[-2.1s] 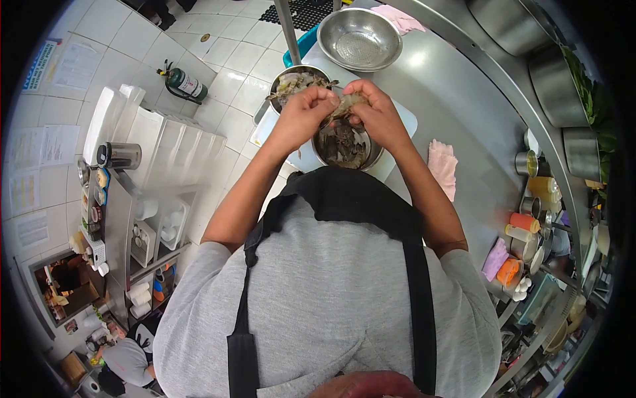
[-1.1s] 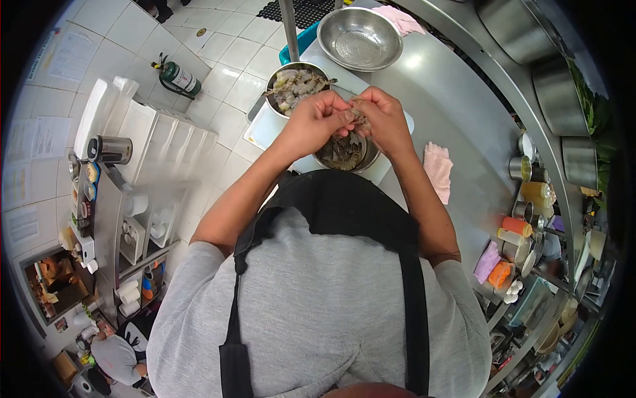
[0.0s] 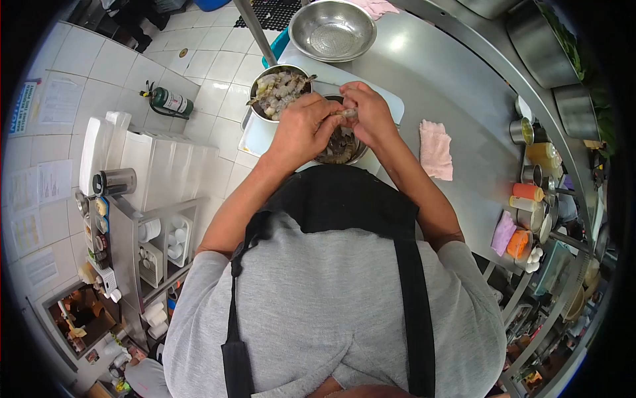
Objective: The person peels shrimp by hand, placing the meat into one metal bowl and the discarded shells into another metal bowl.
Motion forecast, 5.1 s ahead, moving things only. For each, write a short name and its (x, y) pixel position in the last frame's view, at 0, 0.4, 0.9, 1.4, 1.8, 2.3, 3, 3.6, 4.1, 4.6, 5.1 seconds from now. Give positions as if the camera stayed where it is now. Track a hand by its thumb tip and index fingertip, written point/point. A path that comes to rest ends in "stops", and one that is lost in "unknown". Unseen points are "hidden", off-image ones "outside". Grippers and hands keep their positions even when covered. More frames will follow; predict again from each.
raw shrimp: (346, 116) (296, 90) (331, 127) (320, 80) (317, 84) (318, 100) hidden hidden hidden hidden hidden
shrimp shell pieces: hidden (367, 111) (352, 106) (344, 102) (339, 98) (332, 94) (266, 93) (226, 96) hidden hidden hidden
left hand: (340, 118)/(340, 109) (277, 81)/(296, 70) (333, 118)/(343, 120) (314, 88)/(319, 84) (309, 92)/(313, 87) (316, 99)/(322, 102) (293, 91)/(311, 92) (222, 81)/(218, 76) (222, 97)/(225, 91) (230, 100)/(234, 95) (289, 107)/(296, 101)
right hand: (344, 90)/(340, 91) (361, 93)/(358, 87) (332, 113)/(336, 109) (337, 82)/(344, 86) (321, 89)/(321, 84) (333, 94)/(331, 91) (301, 104)/(297, 101) (331, 127)/(330, 121) (328, 142)/(321, 133) (331, 137)/(327, 127) (334, 135)/(336, 131)

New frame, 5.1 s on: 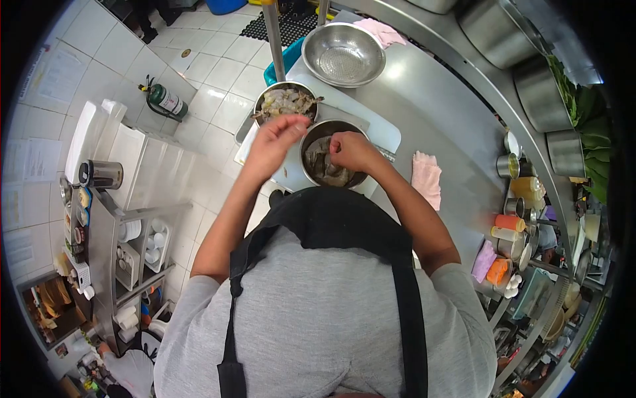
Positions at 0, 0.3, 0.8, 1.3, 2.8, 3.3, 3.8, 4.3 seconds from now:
raw shrimp: (332, 164) (342, 135) (342, 130) (331, 129) (315, 131) (337, 128) (341, 137) (342, 136)
left hand: (301, 126)/(307, 122) (332, 146)/(336, 136) (331, 126)/(334, 133) (330, 132)/(331, 136) (309, 138)/(315, 131) (334, 135)/(340, 135) (331, 139)/(336, 144) (331, 137)/(333, 140)
right hand: (335, 158)/(337, 155) (356, 121)/(357, 121) (356, 124)/(354, 125) (340, 136)/(344, 128) (257, 88)/(260, 77) (345, 132)/(340, 115) (354, 125)/(344, 123) (352, 127)/(340, 128)

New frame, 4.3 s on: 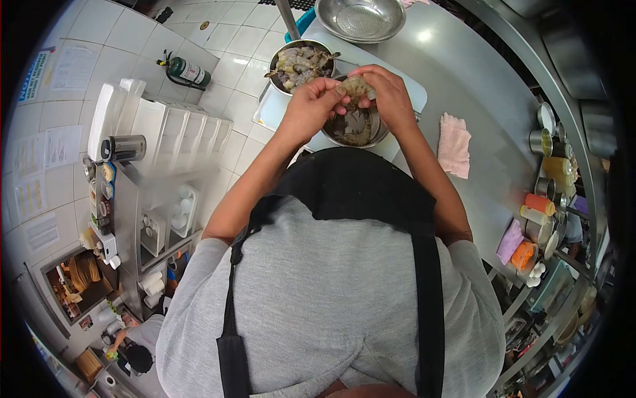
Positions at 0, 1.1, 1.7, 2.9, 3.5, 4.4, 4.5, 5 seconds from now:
raw shrimp: (356, 88) (360, 99) (374, 101) (354, 82) (355, 100) (340, 38) (328, 31) (310, 48)
shrimp shell pieces: hidden hidden hidden (388, 81) (373, 88) (383, 75) (372, 82) (297, 67)
left hand: (343, 88)/(346, 92) (356, 99)/(357, 102) (353, 96)/(356, 91) (344, 76)/(349, 69) (362, 113)/(361, 118) (340, 54)/(342, 46) (322, 41)/(323, 30) (321, 66)/(342, 70)
right hand: (365, 78)/(353, 80) (358, 88)/(362, 93) (374, 88)/(369, 88) (390, 61)/(389, 64) (355, 95)/(353, 85) (379, 57)/(383, 58) (373, 68)/(376, 67) (323, 80)/(324, 74)

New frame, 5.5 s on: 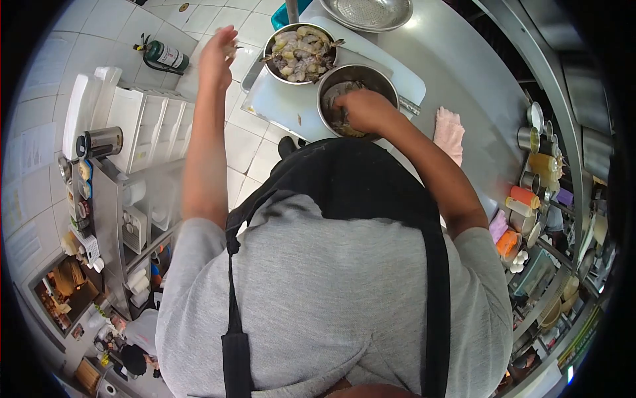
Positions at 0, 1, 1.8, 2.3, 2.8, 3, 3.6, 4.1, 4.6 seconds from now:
raw shrimp: hidden (348, 91) (357, 80) (318, 54) (214, 64) (216, 62) (269, 18) (327, 10) (353, 18)
left hand: (223, 29)/(231, 29) (336, 94)/(336, 91) (361, 83)/(355, 90) (313, 52)/(311, 60) (207, 65)/(217, 64) (210, 62)/(217, 62) (271, 12)/(275, 29) (307, 8)/(307, 13) (347, 17)/(347, 23)
right hand: (350, 115)/(343, 108) (358, 108)/(364, 105) (368, 89)/(370, 85) (325, 63)/(330, 62) (220, 35)/(220, 21) (243, 46)/(237, 27) (275, 13)/(273, 9) outside/(326, 0) (351, 16)/(354, 12)

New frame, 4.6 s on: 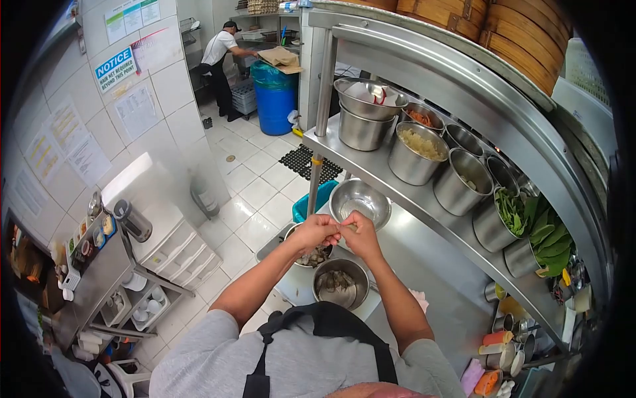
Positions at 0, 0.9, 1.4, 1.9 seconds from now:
raw shrimp: (343, 228) (353, 252) (352, 262) (366, 235)
left hand: (339, 227)/(339, 231) (343, 248)/(343, 245) (346, 261)/(349, 256) (353, 233)/(356, 226)
right hand: (342, 226)/(344, 224) (355, 243)/(355, 243) (349, 250)/(350, 251) (369, 228)/(367, 223)

